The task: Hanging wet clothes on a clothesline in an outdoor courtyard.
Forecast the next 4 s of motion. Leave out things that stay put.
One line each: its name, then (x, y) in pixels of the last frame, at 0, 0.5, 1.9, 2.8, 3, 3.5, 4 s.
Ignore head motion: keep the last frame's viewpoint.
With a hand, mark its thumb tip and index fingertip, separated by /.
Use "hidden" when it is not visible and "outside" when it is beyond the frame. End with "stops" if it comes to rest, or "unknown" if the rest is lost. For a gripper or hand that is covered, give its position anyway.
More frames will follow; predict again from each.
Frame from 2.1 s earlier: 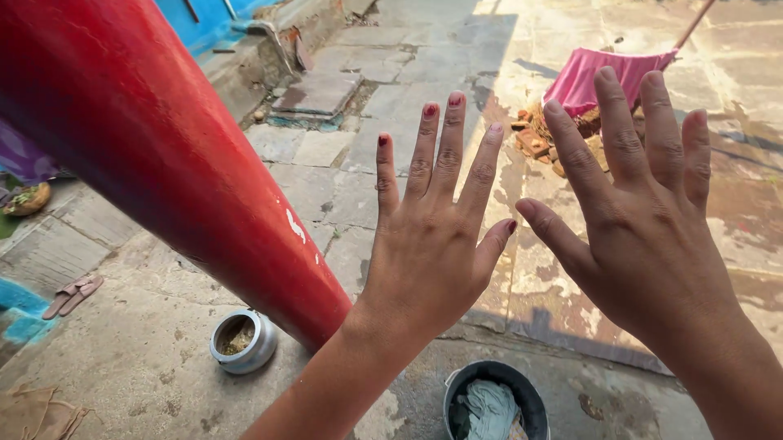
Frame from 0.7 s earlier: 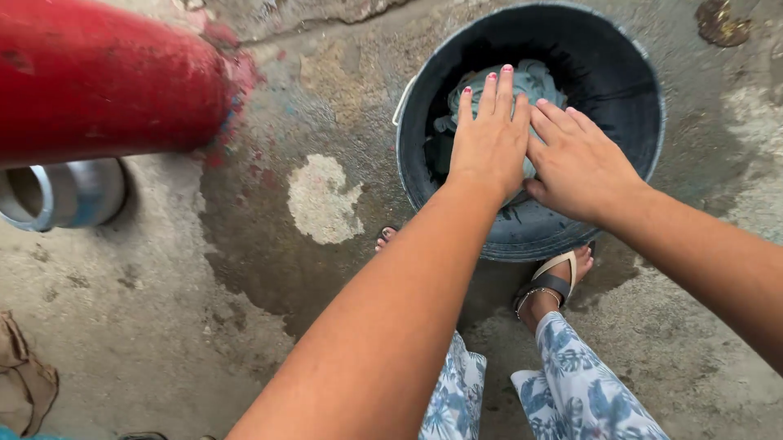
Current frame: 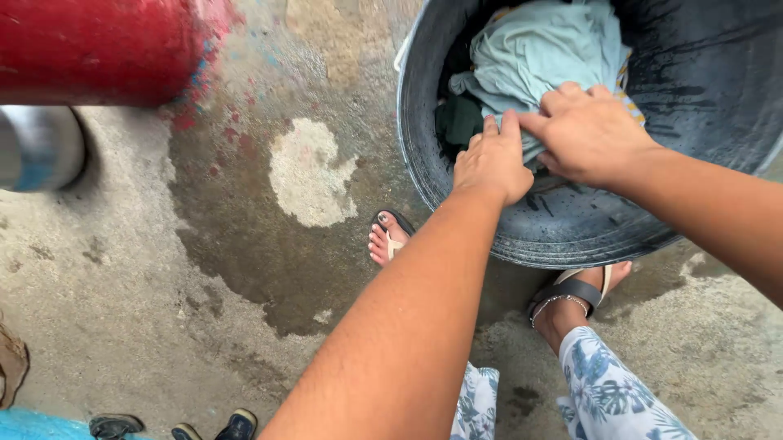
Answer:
left hand: (519, 177)/(505, 119) (658, 167)/outside unknown
right hand: (549, 156)/(531, 129) outside unknown

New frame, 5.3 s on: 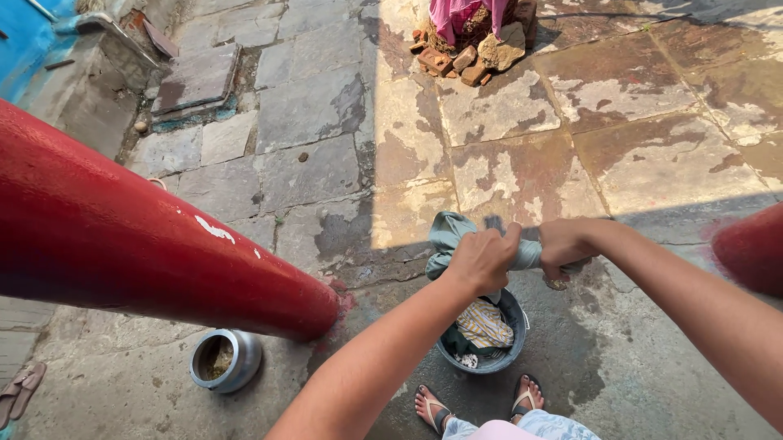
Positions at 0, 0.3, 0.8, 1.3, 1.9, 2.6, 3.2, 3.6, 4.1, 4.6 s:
pale green T-shirt with yellow print: (477, 248) (487, 259) (507, 284) (510, 285) (531, 261) (503, 253) (507, 292) (532, 282) (571, 295) (510, 263)
left hand: (497, 269)/(507, 237) (510, 283)/(531, 243) (522, 253)/(527, 237) (529, 298)/(522, 258) (512, 268)/(524, 238) (508, 272)/(499, 259) (524, 303)/(519, 272) (511, 278)/(500, 254) (496, 274)/(511, 250) (507, 272)/(509, 267)
right hand: (565, 277)/(566, 268) (567, 292)/(569, 281) (532, 258)/(512, 213) (547, 249)/(536, 229) (566, 280)/(556, 272) (534, 279)/(497, 228) (525, 263)/(530, 253) (528, 272)/(529, 262) (538, 297)/(539, 290) (509, 275)/(476, 225)

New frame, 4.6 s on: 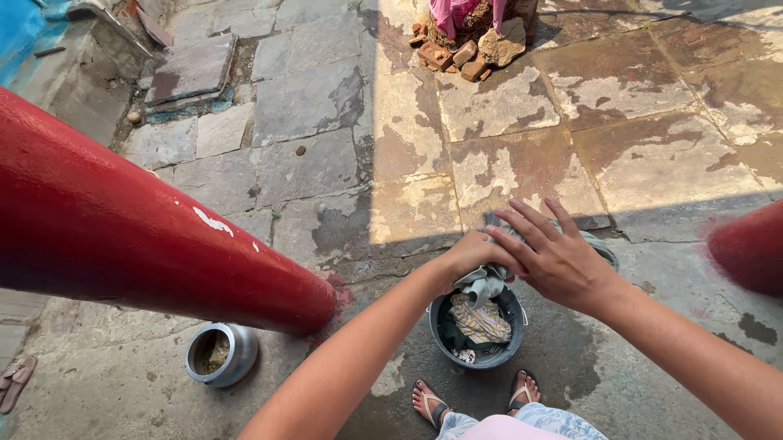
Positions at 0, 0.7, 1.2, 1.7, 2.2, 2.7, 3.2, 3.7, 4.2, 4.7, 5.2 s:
pale green T-shirt with yellow print: (520, 263) (552, 262) (588, 279) (596, 295) (599, 304) (515, 243) (513, 248) (520, 241) (504, 264) (495, 258) (522, 251)
left hand: (518, 272)/(519, 267) (513, 268)/(509, 236) (512, 271)/(508, 241) (507, 273)/(516, 244) (514, 262)/(527, 241) (500, 268)/(488, 229) (422, 209)/(420, 215) (521, 157)/(522, 162) (495, 177)/(483, 182) (546, 214)/(538, 208) (450, 224)/(449, 218)
right hand: (520, 275)/(488, 224) (545, 258)/(536, 228) (557, 278)/(551, 269) (553, 294)/(552, 290) (548, 299)/(545, 296) (519, 274)/(518, 225) (581, 234)/(584, 234) (533, 265)/(535, 204) (551, 245)/(546, 235) (530, 258)/(519, 225) (595, 189)/(598, 184)

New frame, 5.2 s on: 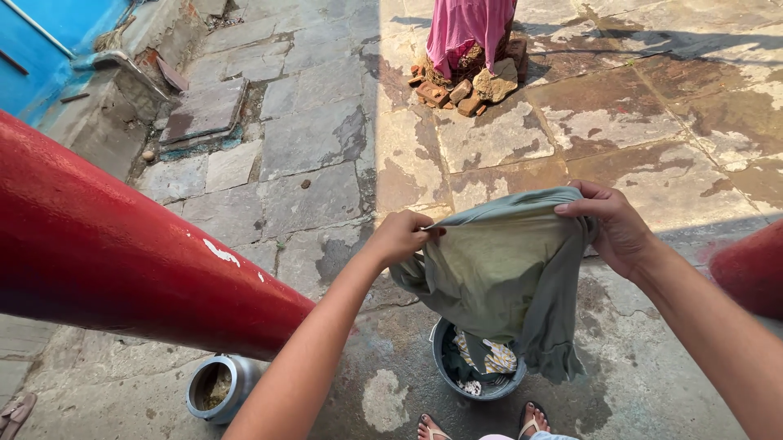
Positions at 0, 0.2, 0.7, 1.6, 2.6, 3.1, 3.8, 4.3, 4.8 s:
pale green T-shirt with yellow print: (502, 269) (517, 280) (534, 265) (513, 317) (474, 242) (504, 277) (472, 251) (487, 223) (467, 243)
left hand: (437, 246)/(436, 241) (438, 232)/(431, 233) (475, 281)/(462, 296) (367, 260)/(371, 259) (335, 198)/(349, 188) (344, 228)/(341, 176) (382, 205)/(349, 141) (395, 214)/(335, 152) (393, 235)/(340, 166)
right hand: (561, 210)/(564, 206) (564, 215)/(556, 214) (615, 199)/(609, 201) (588, 257)/(596, 228) (611, 226)/(628, 210) (604, 258)/(599, 263) (610, 275)/(615, 287) (624, 225)/(627, 231) (614, 228)/(613, 208)

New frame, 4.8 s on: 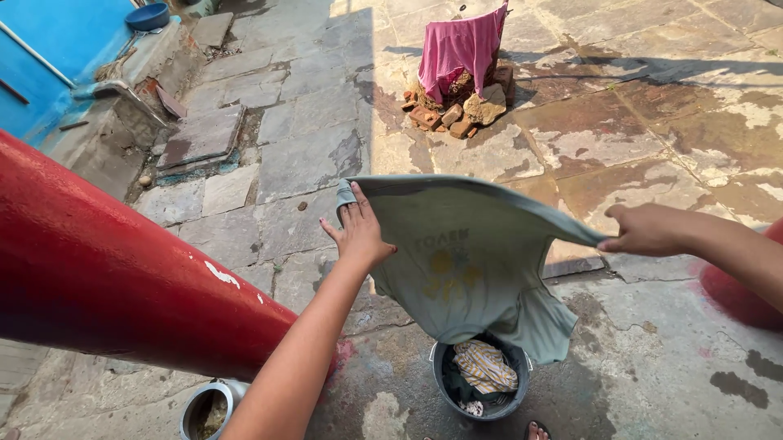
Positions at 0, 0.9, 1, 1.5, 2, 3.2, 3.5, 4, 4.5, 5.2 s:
pale green T-shirt with yellow print: (471, 257) (501, 227) (510, 218) (593, 135) (618, 73) outside outside outside outside outside
left hand: (399, 251)/(347, 185) (385, 192)/(391, 189) (396, 185)/(407, 175) (492, 129)/(452, 87) (521, 91)/(486, 39) outside outside outside outside outside
right hand: (611, 239)/(609, 220) (657, 179)/(672, 174) (648, 186)/(686, 159) (656, 122)/outside (677, 30)/outside outside outside outside outside outside

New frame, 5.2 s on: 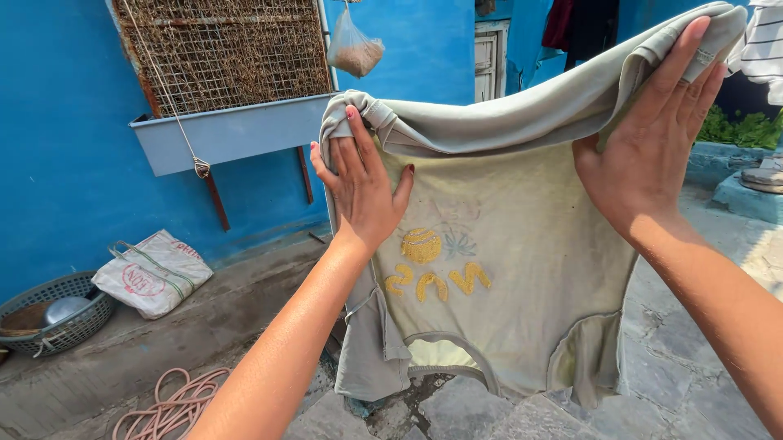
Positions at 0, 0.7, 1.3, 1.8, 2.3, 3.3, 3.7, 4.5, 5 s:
pale green T-shirt with yellow print: (495, 232) (541, 149) (596, 109) (631, 80) (704, 31) outside (779, 30) (743, 30) (756, 30)
left hand: (410, 168)/(348, 114) (499, 111)/(473, 77) (568, 79)/(551, 53) (612, 45)/(595, 22) outside outside outside outside outside
right hand: (583, 132)/(702, 52) (617, 95)/(669, 54) (661, 61)/(699, 24) (695, 21)/outside outside outside outside (718, 7)/outside (702, 12)/outside

